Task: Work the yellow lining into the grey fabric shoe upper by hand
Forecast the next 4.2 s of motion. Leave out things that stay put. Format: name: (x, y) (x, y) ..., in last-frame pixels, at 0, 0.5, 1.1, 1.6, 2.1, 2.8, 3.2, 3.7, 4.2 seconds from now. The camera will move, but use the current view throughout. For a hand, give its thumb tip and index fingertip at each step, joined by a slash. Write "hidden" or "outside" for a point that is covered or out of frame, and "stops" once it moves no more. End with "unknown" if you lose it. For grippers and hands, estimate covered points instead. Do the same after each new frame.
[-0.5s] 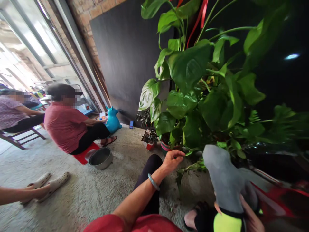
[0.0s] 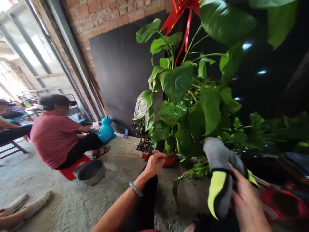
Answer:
grey and yellow cloth: (214, 187) (207, 182) (168, 167) (177, 155) (175, 163) (175, 136) (179, 164) (183, 161) (165, 168)
left hand: (165, 160)/(168, 157) (178, 149)/(173, 141) (169, 162)/(165, 157) (174, 157)/(179, 147) (169, 165)/(175, 157) (165, 143)/(175, 129) (172, 166)/(179, 157) (181, 162)/(188, 153) (167, 167)/(169, 155)

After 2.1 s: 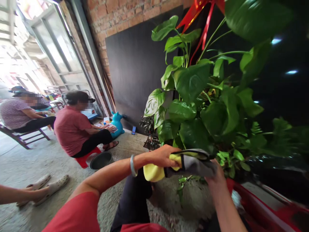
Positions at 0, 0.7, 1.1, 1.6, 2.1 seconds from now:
grey and yellow cloth: (183, 164) (186, 136) (188, 164) (192, 162) (172, 167)
left hand: (178, 164)/(184, 158) (175, 142)/(186, 129) (180, 166)/(187, 158) (189, 164)/(197, 155) (175, 166)/(177, 155)
right hand: (206, 154)/(208, 156) (201, 155)/(205, 155) (208, 159)/(211, 157) (209, 159)/(212, 160) (212, 187)/(210, 183)

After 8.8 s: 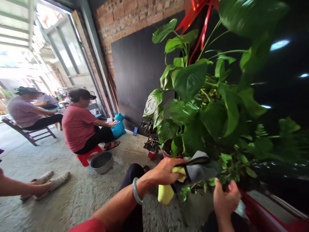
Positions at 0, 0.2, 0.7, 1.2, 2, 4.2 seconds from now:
grey and yellow cloth: (189, 173) (195, 144) (192, 123) (190, 148) (160, 143) (185, 184)
left hand: (182, 175)/(189, 161) (187, 151)/(193, 137) (182, 133)/(189, 121) (180, 148)/(191, 139) (159, 141)/(164, 134) (163, 140)/(161, 135)
right hand: (214, 174)/(224, 176) (202, 151)/(201, 154) (194, 156)/(198, 157) (203, 154)/(202, 152) (208, 162)/(212, 159) (186, 174)/(187, 174)

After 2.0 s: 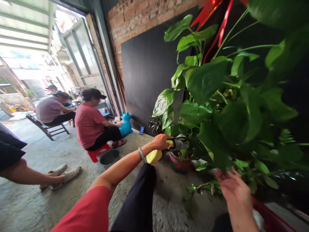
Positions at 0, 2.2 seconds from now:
grey and yellow cloth: (170, 146) (198, 191)
right hand: (224, 170)/(227, 167) (199, 181)/(200, 181)

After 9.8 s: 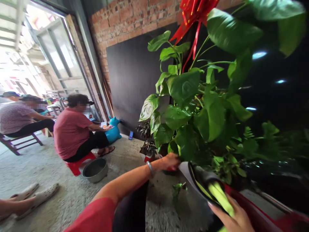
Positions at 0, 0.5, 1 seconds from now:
grey and yellow cloth: (210, 190) (237, 173) (274, 150)

